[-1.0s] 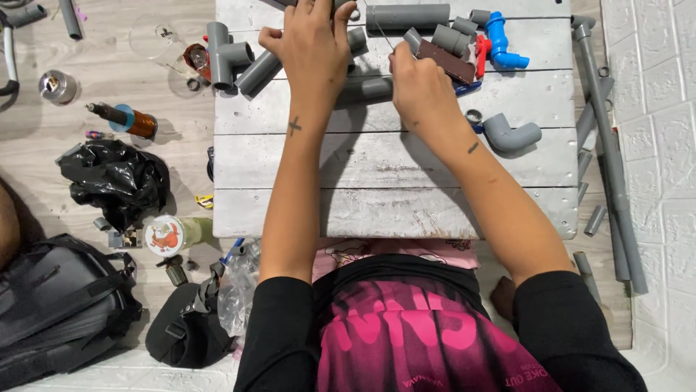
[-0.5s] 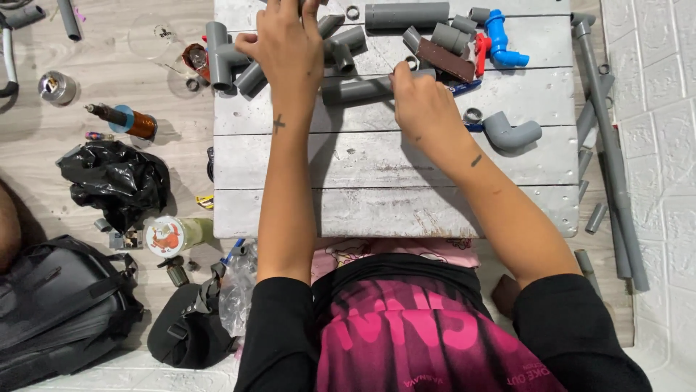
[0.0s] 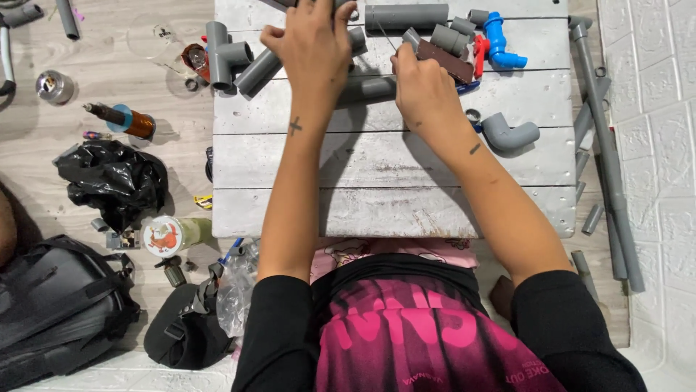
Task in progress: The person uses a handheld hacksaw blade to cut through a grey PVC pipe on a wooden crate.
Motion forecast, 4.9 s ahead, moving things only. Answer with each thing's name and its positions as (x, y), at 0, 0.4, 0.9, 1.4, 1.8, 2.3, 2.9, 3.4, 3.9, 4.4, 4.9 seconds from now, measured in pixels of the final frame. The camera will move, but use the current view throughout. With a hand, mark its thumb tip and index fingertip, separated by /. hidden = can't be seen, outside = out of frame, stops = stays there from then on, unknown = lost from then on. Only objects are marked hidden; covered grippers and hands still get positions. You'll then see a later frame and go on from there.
thin hacksaw blade: (384, 30) (379, 32) (384, 38) (383, 38) (382, 38) (382, 38) (382, 43) (376, 61) (377, 49) (381, 38) (386, 32)
left hand: (347, 3)/outside (347, 4)/outside (352, 2)/outside (354, 4)/outside (354, 5)/outside (355, 6)/(342, 1) (340, 2)/(337, 2) (312, 3)/outside (324, 4)/(318, 7) (338, 6)/(337, 4) (349, 1)/outside
right hand: (396, 65)/(405, 69) (395, 70)/(404, 75) (394, 74)/(403, 78) (395, 76)/(403, 81) (393, 78)/(402, 83) (391, 84)/(400, 83) (395, 79)/(404, 87) (390, 86)/(399, 92) (392, 82)/(399, 88) (392, 73)/(402, 79) (394, 69)/(404, 75)

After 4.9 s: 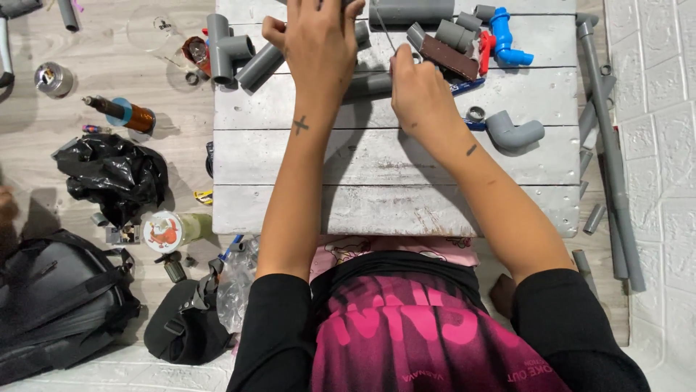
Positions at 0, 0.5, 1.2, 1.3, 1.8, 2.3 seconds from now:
left hand: outside outside outside (365, 2)/outside (364, 11)/outside (353, 13)/(341, 9)

